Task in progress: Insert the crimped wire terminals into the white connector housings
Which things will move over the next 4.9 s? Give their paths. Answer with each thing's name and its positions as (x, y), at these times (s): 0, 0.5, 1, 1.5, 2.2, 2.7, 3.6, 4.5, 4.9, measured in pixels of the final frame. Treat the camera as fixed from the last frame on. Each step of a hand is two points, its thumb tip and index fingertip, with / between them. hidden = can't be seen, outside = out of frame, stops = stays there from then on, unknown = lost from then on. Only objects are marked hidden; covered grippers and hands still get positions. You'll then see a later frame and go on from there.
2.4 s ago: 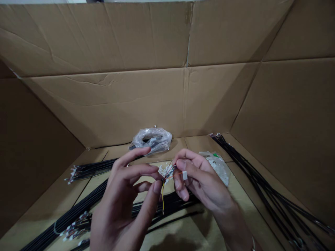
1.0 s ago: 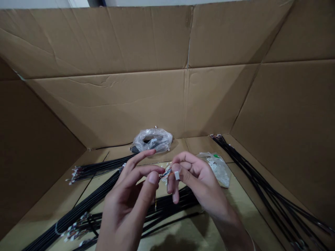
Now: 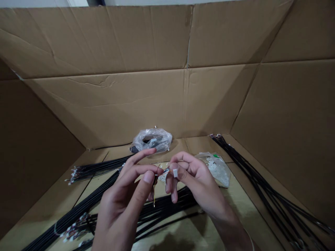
black cable with colored crimped wires: (156, 178) (160, 174) (156, 182) (149, 186) (146, 192) (145, 192) (143, 193) stops
small white connector housing: (175, 173) (175, 174) (174, 175) (173, 176) (172, 176) (171, 177) (168, 176) stops
left hand: (150, 169)/(161, 174) (156, 169)/(165, 180) (162, 175)/(173, 178) (161, 173)/(166, 184) (157, 176)/(163, 187) (157, 173)/(163, 187) (155, 170)/(160, 186) (154, 172)/(160, 185) (156, 171)/(163, 181)
right hand: (168, 161)/(170, 171) (179, 158)/(173, 155) (175, 173)/(172, 176) (175, 175)/(170, 172) (170, 172)/(171, 179) (168, 174)/(170, 180) (166, 175)/(167, 178) (163, 171)/(167, 181) (164, 171)/(168, 181)

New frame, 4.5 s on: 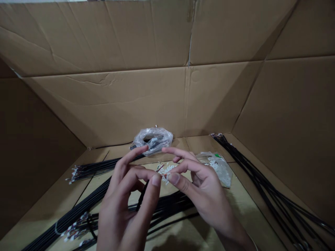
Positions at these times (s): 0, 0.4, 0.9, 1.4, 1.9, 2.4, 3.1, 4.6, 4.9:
right hand: (164, 173)/(168, 183) (165, 173)/(169, 183) (164, 172)/(167, 181) (164, 174)/(165, 176) (163, 175)/(166, 176) stops

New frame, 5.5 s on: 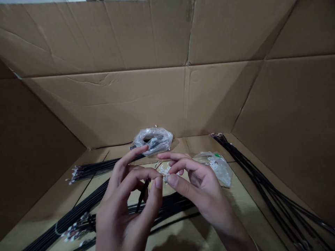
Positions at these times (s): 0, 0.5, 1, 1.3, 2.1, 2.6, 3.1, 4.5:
black cable with colored crimped wires: (142, 192) (143, 192) (143, 193) (143, 193) (145, 192) (145, 191) (152, 185) (166, 171)
small white connector housing: (166, 178) (166, 179) (166, 179) (166, 179) (168, 176) (168, 176) (174, 176) hidden
left hand: (154, 175)/(162, 185) (154, 176)/(163, 186) (156, 175)/(165, 185) (156, 175)/(163, 187) (160, 171)/(168, 180) (161, 171)/(167, 179) (162, 176)/(174, 175) (165, 171)/(167, 169)
right hand: (164, 176)/(167, 180) (165, 175)/(167, 181) (164, 176)/(167, 183) (164, 175)/(165, 180) (166, 175)/(165, 187) (166, 175)/(166, 186) (174, 177)/(169, 182) (172, 185)/(175, 188)

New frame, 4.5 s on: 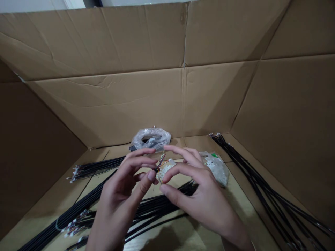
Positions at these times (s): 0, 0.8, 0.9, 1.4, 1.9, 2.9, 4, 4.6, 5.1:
black cable with colored crimped wires: (155, 169) (149, 184) (150, 184) (151, 183) (150, 183) stops
small white connector housing: hidden (168, 177) (169, 176) (172, 167) (172, 168) stops
left hand: (154, 169)/(157, 168) (162, 172)/(162, 172) (168, 170)/(165, 169) (165, 170)/(169, 180) (161, 170)/(166, 180) (161, 170)/(164, 178) (159, 171)/(162, 179) (160, 171)/(165, 176) (160, 172)/(167, 179)
right hand: (161, 182)/(164, 185) (169, 170)/(168, 178) (169, 170)/(170, 180) (171, 163)/(171, 165) (168, 166)/(169, 173) (168, 166)/(171, 174) stops

